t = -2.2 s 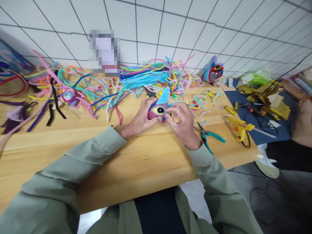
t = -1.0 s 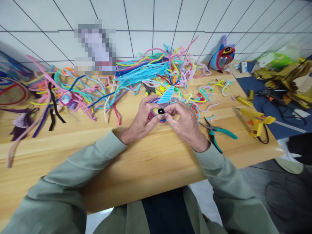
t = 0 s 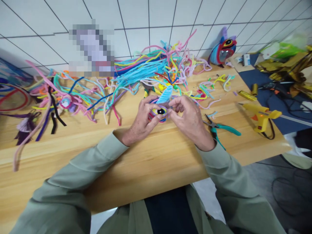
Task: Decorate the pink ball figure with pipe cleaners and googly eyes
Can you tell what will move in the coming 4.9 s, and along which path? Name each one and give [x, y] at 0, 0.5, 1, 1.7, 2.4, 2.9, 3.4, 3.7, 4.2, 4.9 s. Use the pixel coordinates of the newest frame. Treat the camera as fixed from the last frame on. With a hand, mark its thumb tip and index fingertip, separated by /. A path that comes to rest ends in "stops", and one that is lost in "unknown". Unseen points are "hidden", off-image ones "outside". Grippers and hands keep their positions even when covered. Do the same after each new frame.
longer curved dark blue pipe cleaner piece: hidden [187, 119] [187, 119] [187, 119] [184, 115] [185, 119] [183, 116] [166, 110] hidden hidden
left hand: [162, 117]/[161, 110] [165, 120]/[155, 106] [166, 121]/[154, 104] [166, 122]/[154, 103] [167, 121]/[156, 103] [166, 120]/[158, 102] [167, 119]/[158, 105] [165, 119]/[159, 107] [163, 118]/[159, 107] [164, 119]/[161, 109]
right hand: [170, 109]/[170, 107] [203, 138]/[200, 138] [201, 128]/[198, 126] [234, 128]/[231, 127] [186, 115]/[186, 119] [188, 119]/[185, 121] [185, 115]/[184, 116] [170, 109]/[167, 111] [168, 109]/[166, 111] [167, 110]/[164, 113]

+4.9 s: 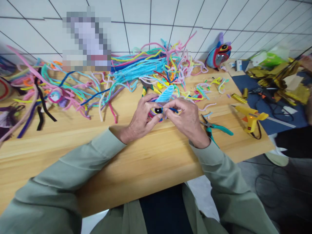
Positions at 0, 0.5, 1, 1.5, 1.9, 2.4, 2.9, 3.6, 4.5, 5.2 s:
longer curved dark blue pipe cleaner piece: hidden hidden [174, 109] [174, 110] [174, 110] [173, 112] [174, 111] [171, 116] [173, 113] [166, 129]
right hand: [166, 108]/[163, 112] [167, 109]/[164, 110] [167, 108]/[165, 111] [167, 108]/[164, 111] [167, 108]/[164, 111] [166, 110]/[163, 112] [166, 109]/[164, 112] [165, 112]/[165, 116] [170, 113]/[167, 113] [160, 113]/[171, 94]

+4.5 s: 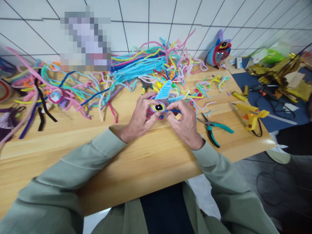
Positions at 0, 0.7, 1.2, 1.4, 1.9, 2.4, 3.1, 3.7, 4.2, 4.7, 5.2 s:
longer curved dark blue pipe cleaner piece: [173, 111] [166, 128] stops
right hand: [169, 112]/[167, 112] [160, 112]/[170, 93] [160, 113]/[167, 94] [160, 112]/[166, 95] [161, 112]/[165, 98] [165, 112]/[164, 106] [164, 110]/[166, 109] [164, 109]/[165, 109] [165, 107]/[165, 108] [167, 111]/[164, 111] [169, 107]/[168, 106]

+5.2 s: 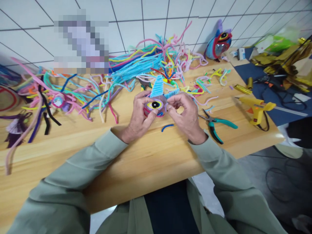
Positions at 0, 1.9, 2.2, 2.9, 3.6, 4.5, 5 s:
pink ball figure with blue ears: [156, 106] hidden [152, 89] stops
short dark blue pipe cleaner piece: hidden hidden hidden hidden [180, 123] [172, 124] [173, 125]
short dark blue pipe cleaner piece: hidden hidden hidden hidden [181, 122] [171, 125] [174, 125]
right hand: [168, 106]/[167, 104] [168, 103]/[169, 93] [174, 98]/[174, 95] [205, 129]/[202, 130] [180, 127]/[182, 123] [171, 128]/[172, 128] [174, 121]/[178, 125]

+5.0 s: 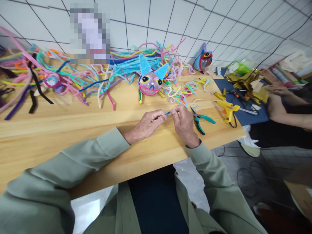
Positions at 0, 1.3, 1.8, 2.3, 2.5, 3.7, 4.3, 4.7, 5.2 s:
short dark blue pipe cleaner piece: [167, 114] [163, 104] [163, 105] [163, 105] [163, 106] [163, 108] [161, 109] [160, 106] [163, 106]
short dark blue pipe cleaner piece: [169, 113] [178, 130] stops
left hand: [165, 116]/[160, 123] [161, 108]/[162, 110] [160, 106]/[158, 111] [159, 106]/[159, 107] [159, 109]/[158, 112] [158, 111]/[157, 115] [159, 111]/[157, 115] [156, 108]/[156, 111] [162, 105]/[159, 110]
right hand: [169, 110]/[171, 115] [165, 105]/[161, 106] [165, 106]/[164, 108] [168, 105]/[168, 110] [166, 106]/[166, 110] [165, 108]/[164, 107] [164, 110]/[163, 113] [163, 109]/[160, 110] [164, 108]/[165, 111]

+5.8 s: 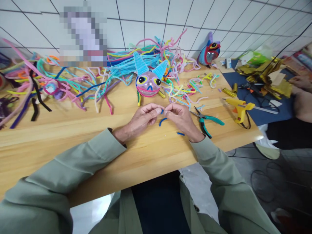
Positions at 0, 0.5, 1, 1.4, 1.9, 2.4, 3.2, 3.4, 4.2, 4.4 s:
left hand: [165, 110]/[163, 111] [165, 111]/[162, 111] [165, 112]/[161, 114] [166, 111]/[160, 114] [165, 109]/[158, 113] [163, 111]/[160, 115] [162, 111]/[159, 114] [163, 111]/[159, 115] [167, 115]/[161, 119] [166, 115]/[161, 120]
right hand: [163, 112]/[165, 116] [166, 112]/[167, 116] [165, 114]/[166, 118] [163, 114]/[164, 117] [165, 107]/[167, 111] [162, 111]/[162, 111] [166, 106]/[165, 106] [163, 111]/[163, 110] [163, 114]/[162, 114] [163, 114]/[161, 115]

